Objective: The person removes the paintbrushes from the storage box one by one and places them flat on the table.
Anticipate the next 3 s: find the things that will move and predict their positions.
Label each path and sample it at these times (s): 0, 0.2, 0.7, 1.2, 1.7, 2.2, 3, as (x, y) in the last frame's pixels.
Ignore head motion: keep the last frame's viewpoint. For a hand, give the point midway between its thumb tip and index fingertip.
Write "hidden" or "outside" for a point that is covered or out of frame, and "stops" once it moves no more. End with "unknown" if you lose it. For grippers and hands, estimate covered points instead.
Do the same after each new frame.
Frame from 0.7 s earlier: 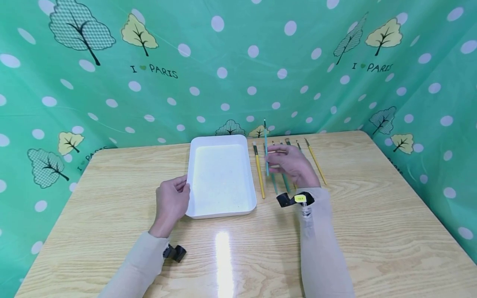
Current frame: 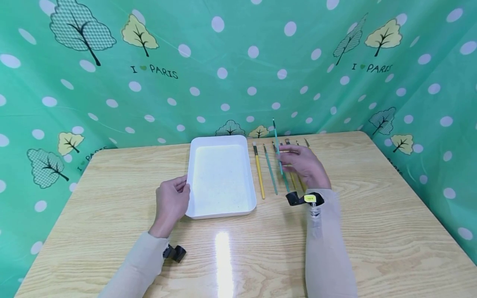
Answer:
teal green paintbrush: (278, 147) (282, 147) (294, 147) (306, 150) (320, 154) (326, 155) (327, 161)
right hand: (277, 153) (281, 152) (294, 151) (306, 154) (320, 157) (328, 160) (330, 167)

